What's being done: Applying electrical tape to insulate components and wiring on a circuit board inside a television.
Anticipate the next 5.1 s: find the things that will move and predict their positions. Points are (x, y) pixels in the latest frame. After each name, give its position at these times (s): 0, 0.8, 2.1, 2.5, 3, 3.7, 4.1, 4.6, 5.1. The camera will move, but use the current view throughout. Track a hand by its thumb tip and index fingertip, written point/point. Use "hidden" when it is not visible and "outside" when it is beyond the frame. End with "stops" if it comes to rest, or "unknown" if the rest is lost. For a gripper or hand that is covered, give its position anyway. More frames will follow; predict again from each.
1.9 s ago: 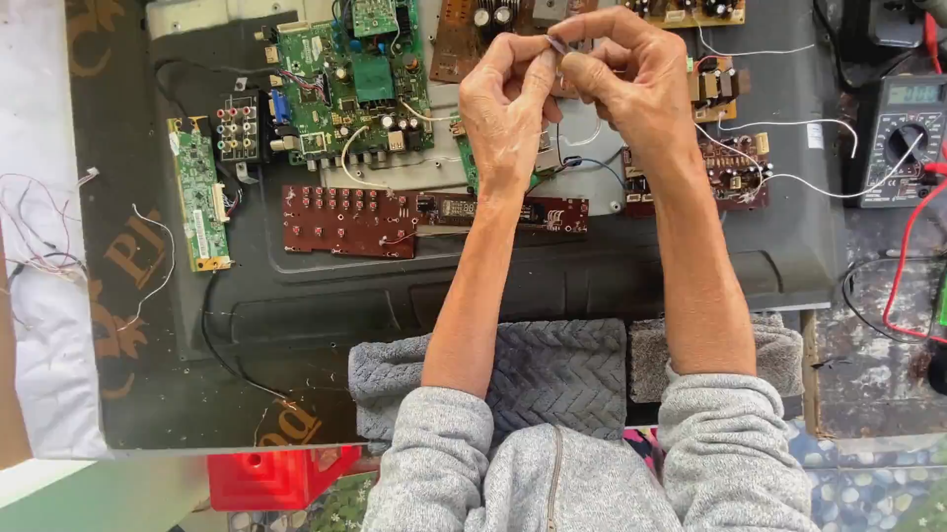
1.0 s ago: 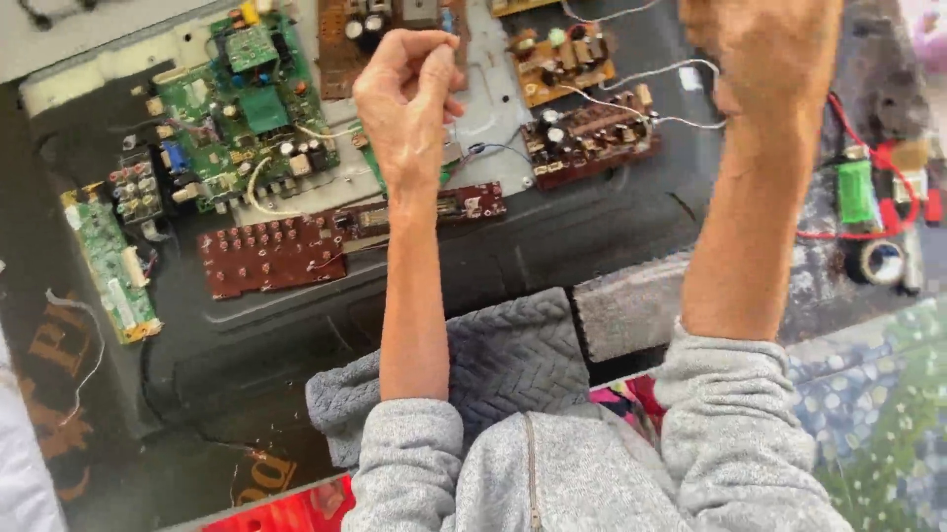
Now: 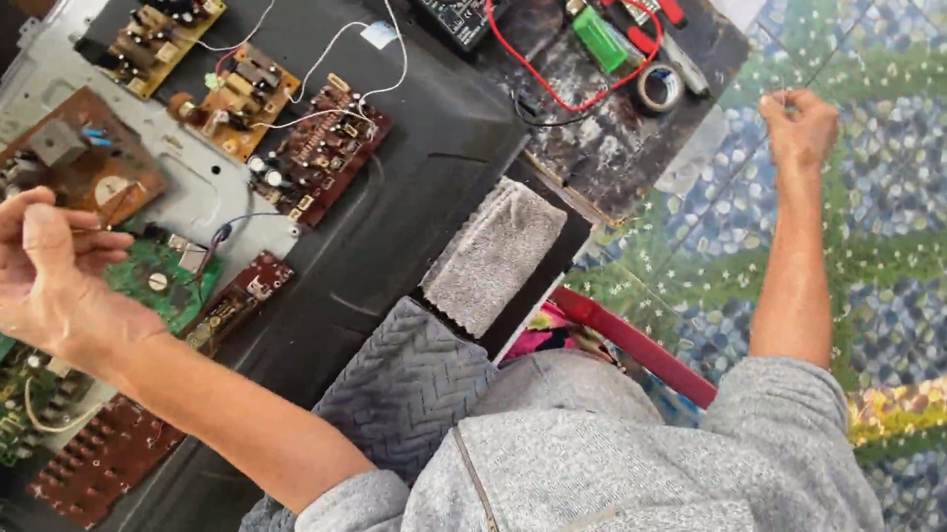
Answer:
utility knife blade: (789, 106) (523, 85) (584, 147) stops
thin dark red wire: (107, 229) hidden hidden (129, 262) (140, 271) (128, 280) (129, 278) (92, 266) (88, 273)
left hand: (37, 210)/(47, 197) (41, 221)/(51, 200) (67, 213)/(50, 195) (67, 211)/(51, 188) (65, 210)/(66, 197) (43, 213)/(74, 219) (42, 213)/(66, 209) outside/(14, 275) (116, 268)/(85, 274)
right hand: (764, 100)/(766, 101) (546, 102)/(523, 73) outside (16, 170)/(18, 184) (40, 189)/(37, 195) (4, 211)/(48, 204) outside (9, 215)/(52, 220) outside/(35, 224)

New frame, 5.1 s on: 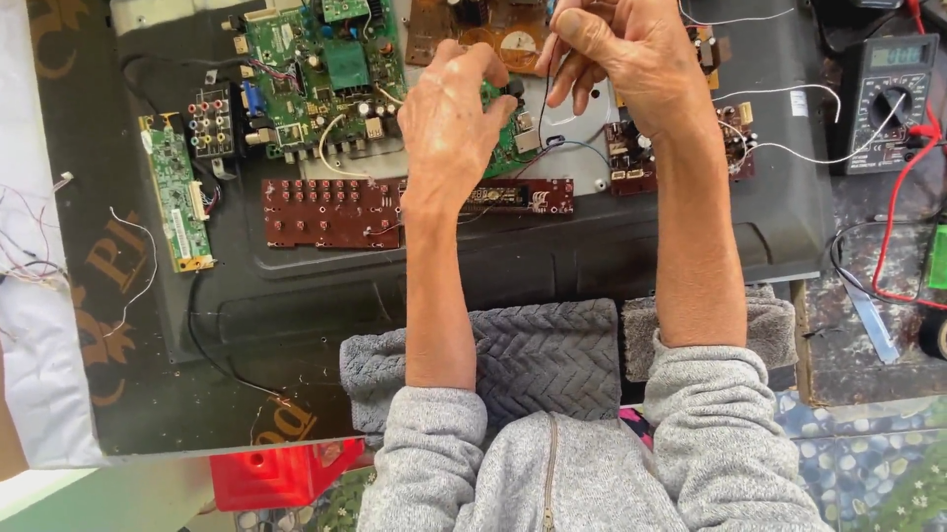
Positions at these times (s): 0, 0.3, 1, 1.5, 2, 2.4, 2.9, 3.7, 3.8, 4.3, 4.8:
thin dark red wire: (545, 100) (555, 100) (556, 99) (557, 99) (560, 98) (561, 98) (539, 91) (541, 73) (541, 71) (552, 48) (539, 56)
thin pale wire: hidden hidden hidden hidden (511, 67) (528, 50) (523, 45) (529, 49) (524, 47) (459, 46) (453, 43)
left hand: (507, 101)/(494, 89) (476, 70)/(481, 61) (455, 95)/(483, 79) (456, 86)/(488, 63) (472, 81)/(493, 66) (512, 63)/(525, 49) (526, 52)/(531, 48) (531, 69)/(529, 74) (538, 74)/(534, 78) (547, 63)/(543, 67) (543, 46)/(544, 45)
right hand: (559, 15)/(552, 39) (563, 9)/(562, 49) (559, 9)/(560, 29) (555, 11)/(553, 29) (558, 15)/(556, 25) (553, 27)/(555, 36) (539, 34)/(545, 40) (551, 68)/(550, 38) (553, 62)/(552, 33) (564, 32)/(555, 12) (549, 27)/(538, 22)

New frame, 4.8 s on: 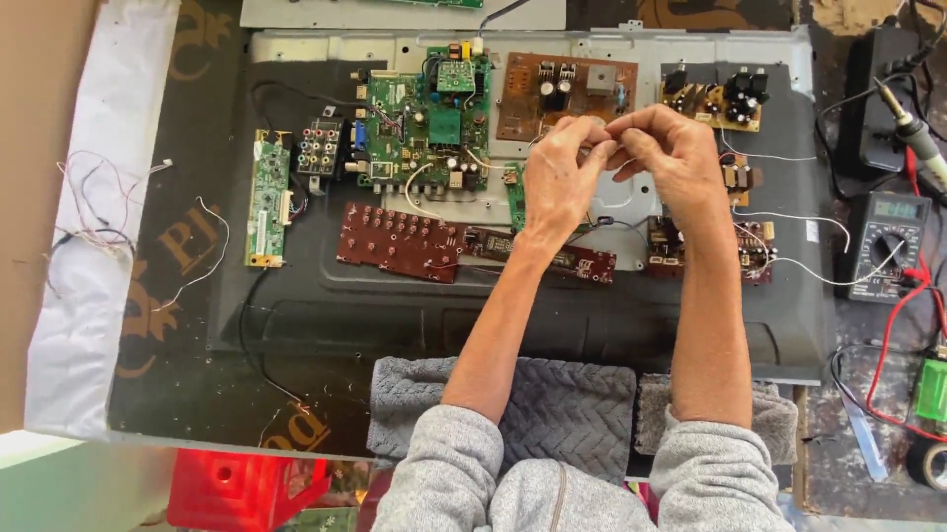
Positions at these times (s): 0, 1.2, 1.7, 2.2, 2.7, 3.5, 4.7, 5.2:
thin dark red wire: (607, 151) (603, 176) (600, 196) (613, 189) (619, 175) (605, 187) stops
thin pale wire: (539, 127) (604, 143) (607, 144) (611, 144) hidden hidden (601, 147) (600, 146)
right hand: (620, 131)/(611, 125) (612, 144)/(614, 149) (603, 156)/(604, 156) (628, 147)/(624, 145) (617, 144)/(627, 130) (613, 155)/(615, 141) stops

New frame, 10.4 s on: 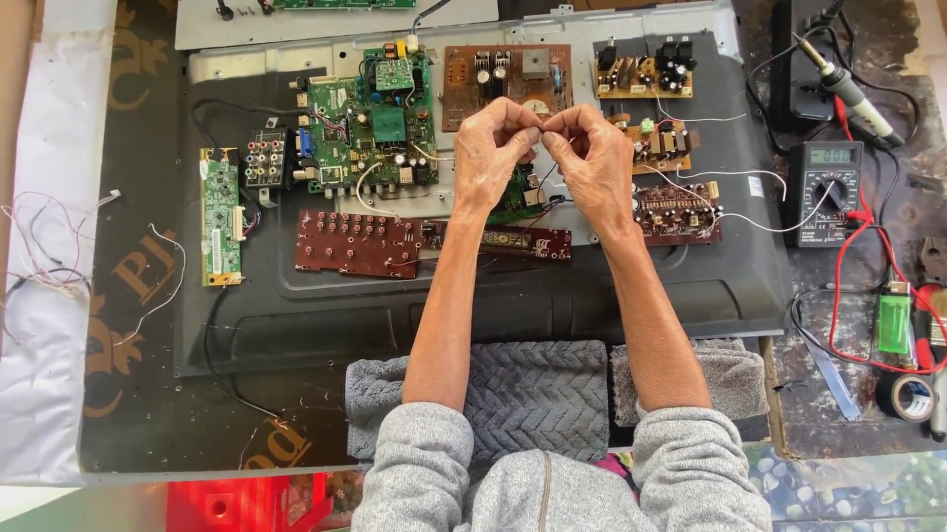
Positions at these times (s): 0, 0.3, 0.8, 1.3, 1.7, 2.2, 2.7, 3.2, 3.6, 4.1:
thin pale wire: (539, 129) (539, 128) (541, 126) (542, 125) (542, 126) (547, 132) (540, 128) (539, 131) (484, 118) (485, 115)
left hand: (540, 129)/(541, 122) (541, 129)/(541, 122) (542, 128)/(540, 121) (539, 129)/(542, 128) (538, 131)/(539, 131) stops
right hand: (545, 132)/(546, 127) (546, 131)/(548, 128) (546, 130)/(548, 128) (547, 128)/(549, 135) (547, 130)/(549, 136) (559, 133)/(560, 149) (549, 136)/(551, 128) (547, 131)/(547, 131) (563, 142)/(562, 147) (565, 140)/(556, 139)

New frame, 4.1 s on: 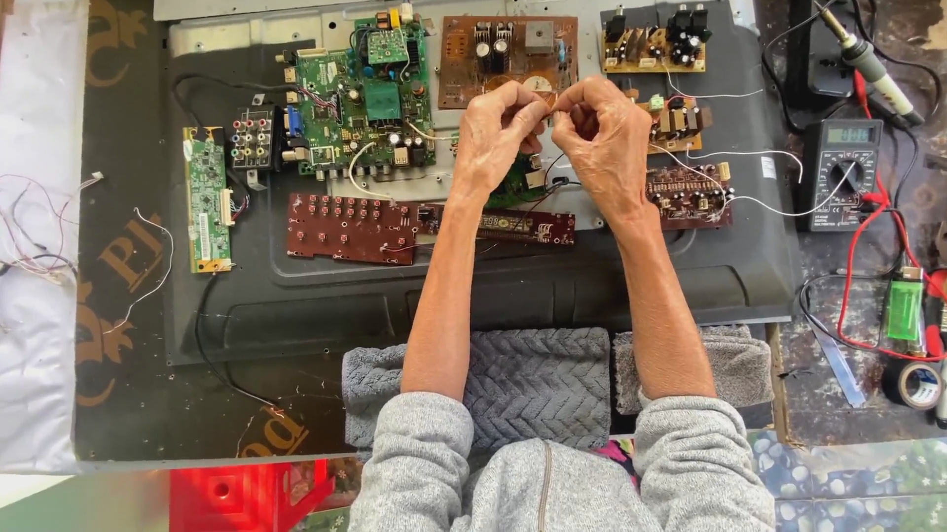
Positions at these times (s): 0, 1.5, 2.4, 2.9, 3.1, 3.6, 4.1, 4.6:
thin pale wire: (482, 92) (549, 99) hidden hidden hidden hidden hidden hidden
left hand: (544, 105)/(543, 116) (546, 110)/(548, 110) (552, 119)/(549, 114) (548, 122)/(550, 115) (551, 121)/(552, 116) (557, 116)/(556, 114) (557, 118)/(561, 111) (560, 123)/(566, 119)
right hand: (567, 119)/(558, 118) (561, 112)/(556, 108) (562, 118)/(555, 113) (561, 119)/(561, 121) (564, 121)/(564, 123) (568, 118)/(566, 114) (567, 116)/(567, 110) (567, 119)/(571, 103)

